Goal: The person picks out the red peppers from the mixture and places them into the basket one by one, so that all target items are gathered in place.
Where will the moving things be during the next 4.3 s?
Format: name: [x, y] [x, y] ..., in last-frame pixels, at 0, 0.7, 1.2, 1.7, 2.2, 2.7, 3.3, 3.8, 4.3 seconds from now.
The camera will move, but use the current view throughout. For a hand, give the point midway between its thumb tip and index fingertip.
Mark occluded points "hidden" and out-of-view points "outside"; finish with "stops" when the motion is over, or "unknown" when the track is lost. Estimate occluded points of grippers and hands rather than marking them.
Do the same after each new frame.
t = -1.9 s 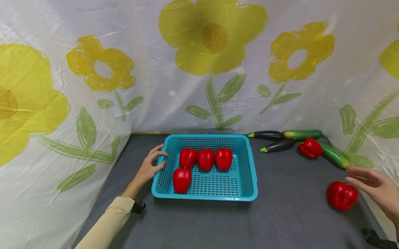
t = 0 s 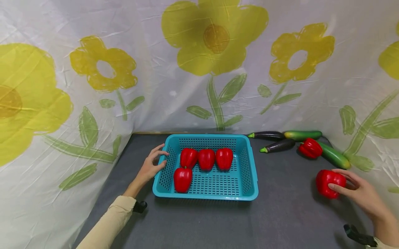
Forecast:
red bell pepper: [330, 184] [301, 163] [282, 153] [260, 150] [240, 156] [228, 158] [220, 162] [212, 164] [209, 168]
right hand: [320, 176] [296, 157] [277, 147] [255, 145] [234, 150] [222, 152] [212, 155] [206, 157] [201, 161]

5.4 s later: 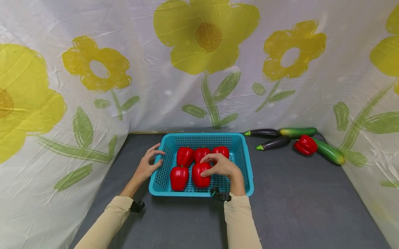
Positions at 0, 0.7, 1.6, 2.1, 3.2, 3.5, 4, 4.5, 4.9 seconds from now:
right hand: [194, 167] [194, 170] [193, 169] [197, 164] [214, 155] [218, 153] [231, 154] [246, 152] [259, 155]

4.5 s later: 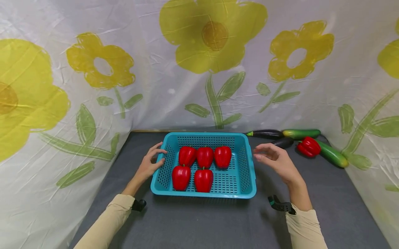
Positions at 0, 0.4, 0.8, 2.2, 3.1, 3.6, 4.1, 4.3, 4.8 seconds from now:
right hand: [249, 153] [262, 156] [276, 158] [304, 143] [301, 142] [297, 143] [296, 142] [296, 142] [292, 144]

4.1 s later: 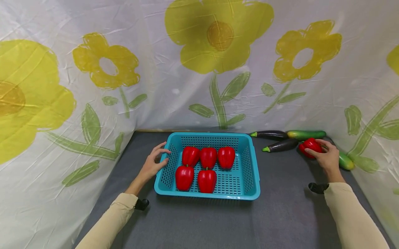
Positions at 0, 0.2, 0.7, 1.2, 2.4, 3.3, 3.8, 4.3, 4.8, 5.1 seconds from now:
red bell pepper: [310, 148] [310, 149] [309, 151] [311, 153] [308, 150] [292, 147] [289, 149] [278, 154] [268, 154] [261, 156]
right hand: [301, 144] [300, 143] [297, 145] [301, 147] [302, 147] [284, 147] [282, 147] [272, 150] [263, 149] [255, 150]

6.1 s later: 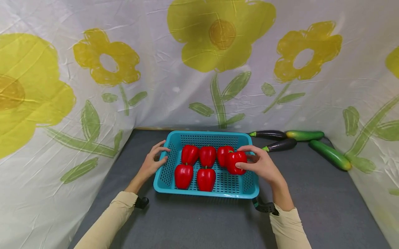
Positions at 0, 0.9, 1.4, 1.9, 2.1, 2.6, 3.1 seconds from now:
red bell pepper: [236, 163] [228, 168] [226, 173] [226, 176] [226, 176] [226, 176] [225, 181]
right hand: [230, 157] [222, 161] [220, 167] stops

